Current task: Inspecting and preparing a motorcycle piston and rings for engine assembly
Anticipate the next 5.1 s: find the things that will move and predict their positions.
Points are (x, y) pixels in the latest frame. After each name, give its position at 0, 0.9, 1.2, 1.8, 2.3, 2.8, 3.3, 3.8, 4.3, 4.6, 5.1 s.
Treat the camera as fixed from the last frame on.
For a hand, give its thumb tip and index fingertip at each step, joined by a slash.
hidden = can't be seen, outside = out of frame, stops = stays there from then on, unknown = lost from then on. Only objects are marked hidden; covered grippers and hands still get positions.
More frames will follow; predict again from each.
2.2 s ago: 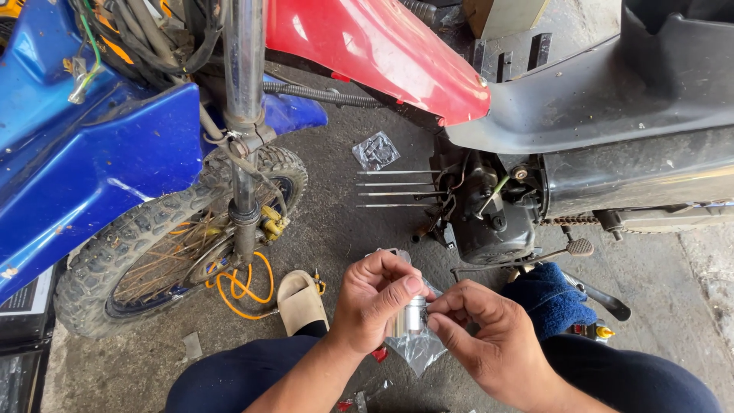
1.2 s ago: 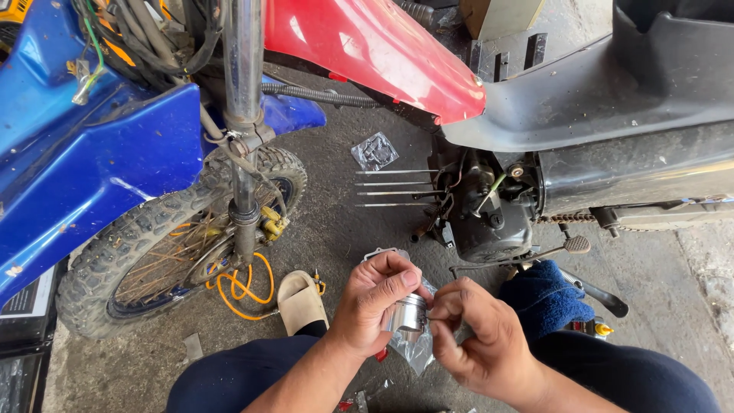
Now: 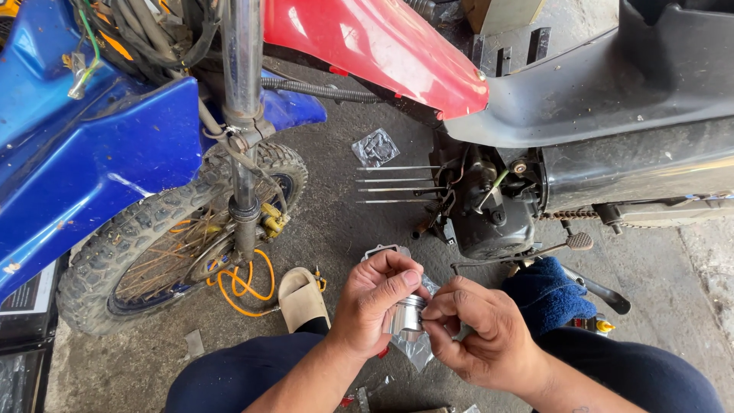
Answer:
silver piston with rings: (407, 315) (407, 318) (403, 315) (409, 322) (397, 316) (408, 302) (422, 280) (417, 280) (423, 294) stops
left hand: (410, 280)/(413, 272) (409, 281)/(413, 271) (406, 279)/(409, 269) (414, 286)/(417, 276) (398, 280)/(401, 271) (395, 256)/(415, 262) (418, 295)/(425, 249) (421, 293)/(430, 254) (433, 305)/(436, 269) (431, 307)/(437, 271) (431, 310)/(437, 279)
right hand: (429, 326)/(431, 317) (431, 329)/(430, 320) (436, 331)/(426, 320) (431, 340)/(433, 333) (421, 340)/(417, 327) (423, 318)/(428, 306) (447, 284)/(441, 279) (435, 304)/(438, 290) (442, 322)/(448, 306) (451, 316)/(447, 311) (444, 319)/(463, 306)

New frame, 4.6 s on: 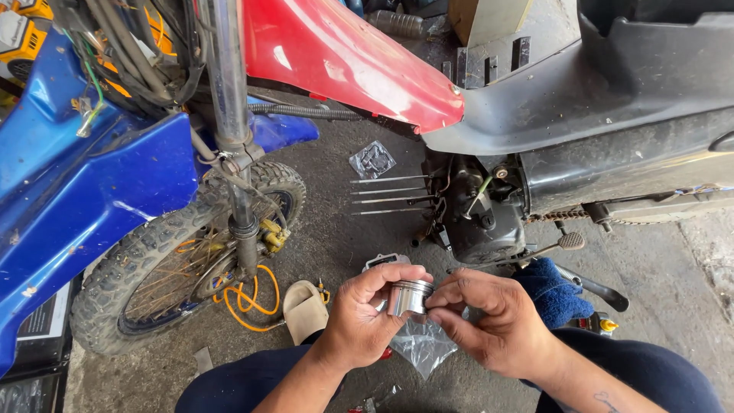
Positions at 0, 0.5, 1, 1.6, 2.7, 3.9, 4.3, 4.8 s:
silver piston with rings: (409, 299) (409, 305) (410, 308) (414, 309) (414, 311) (416, 314) (412, 310) (411, 309)
left hand: (417, 312)/(420, 277) (417, 315)/(420, 284) (415, 319)/(421, 288) (414, 315)/(427, 290) (420, 326)/(423, 290) (418, 311)/(426, 293) (415, 314)/(421, 288) (414, 316)/(417, 285)
right hand: (436, 319)/(431, 315) (431, 323)/(448, 309) (432, 324)/(443, 308) (440, 328)/(450, 313) (443, 325)/(440, 311) stops

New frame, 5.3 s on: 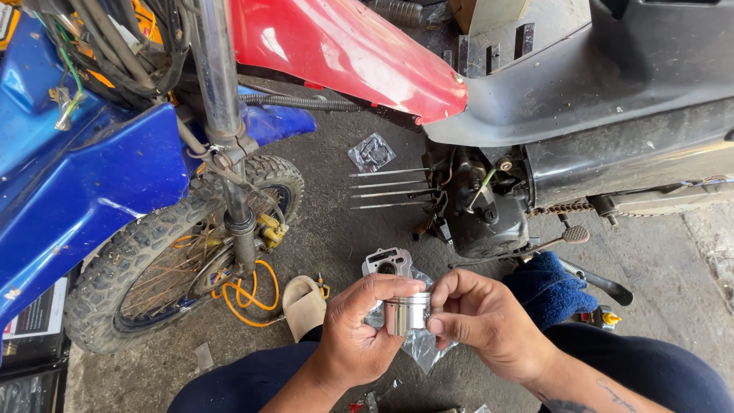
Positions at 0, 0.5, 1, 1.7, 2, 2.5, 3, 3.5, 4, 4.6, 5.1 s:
silver piston with rings: (406, 313) (403, 313) (396, 317) (398, 320) (400, 323) (395, 310) (402, 302) (406, 296) (401, 296) stops
left hand: (408, 311)/(413, 290) (405, 306)/(411, 292) (396, 310)/(408, 295) (402, 321)/(408, 300) (400, 321)/(410, 300) (400, 318)/(400, 292) (404, 315)/(406, 275) (406, 302)/(412, 267) (385, 291)/(410, 267) (388, 288)/(410, 265) (395, 305)/(410, 270)
right hand: (433, 326)/(437, 308) (427, 323)/(434, 311) (425, 330)/(424, 306) (422, 335)/(437, 324) (427, 330)/(438, 319) (422, 331)/(420, 316) (435, 312)/(436, 307) (441, 303)/(443, 294) (442, 285)/(428, 270) (420, 300)/(418, 295) (424, 309)/(418, 302)

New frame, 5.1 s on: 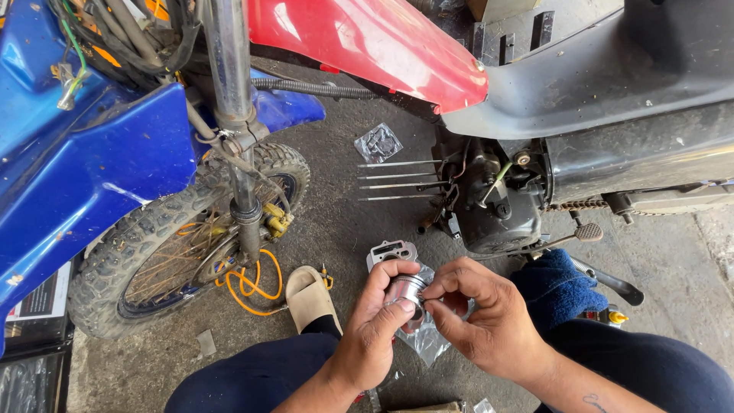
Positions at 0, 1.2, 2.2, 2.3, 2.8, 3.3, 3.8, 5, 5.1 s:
silver piston with rings: (405, 297) (415, 304) (417, 306) (416, 306) (412, 297) stops
left hand: (403, 306)/(419, 271) (419, 325)/(431, 280) (418, 324)/(435, 267) (416, 325)/(435, 268) (409, 308)/(429, 266) (404, 312)/(433, 269) (403, 311)/(432, 274) (408, 319)/(431, 269) (407, 321)/(433, 270)
right hand: (432, 311)/(427, 304) (430, 323)/(434, 295) (432, 326)/(427, 300) (431, 326)/(427, 303) (426, 317)/(423, 297) (423, 321)/(422, 293) (431, 315)/(424, 306) (424, 324)/(428, 302) (423, 324)/(428, 301)

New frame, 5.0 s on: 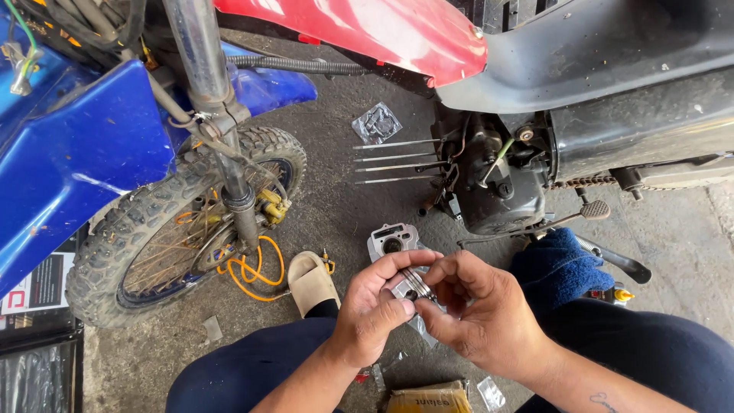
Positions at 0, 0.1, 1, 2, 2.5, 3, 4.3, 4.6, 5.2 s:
silver piston with rings: (409, 290) (409, 290) (336, 277) (383, 261) (561, 299) (716, 368) (477, 341) (478, 342) (484, 341)
left hand: (405, 310)/(430, 258) (404, 313)/(432, 258) (338, 285)/(350, 251) (384, 273)/(396, 246) (559, 311)/(584, 293) (698, 378)/outside (491, 368)/(494, 311) (489, 370)/(498, 312) (504, 360)/(508, 307)
right hand: (423, 314)/(427, 292) (422, 314)/(427, 291) (695, 264)/(691, 234) unknown

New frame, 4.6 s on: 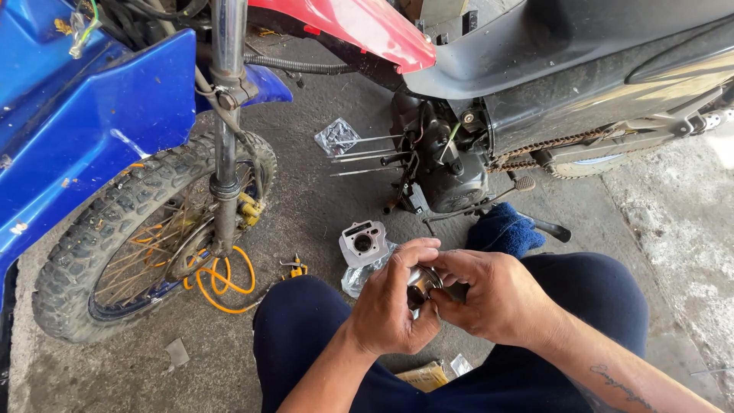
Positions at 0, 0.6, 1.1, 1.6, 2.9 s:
left hand: (430, 305)/(430, 253) (440, 295)/(435, 247) (458, 299)/(440, 249) (463, 303)/(442, 254) (450, 288)/(442, 264)
right hand: (442, 304)/(430, 280) (441, 298)/(428, 275) (445, 309)/(435, 280) (450, 313)/(436, 275) (444, 310)/(451, 265)

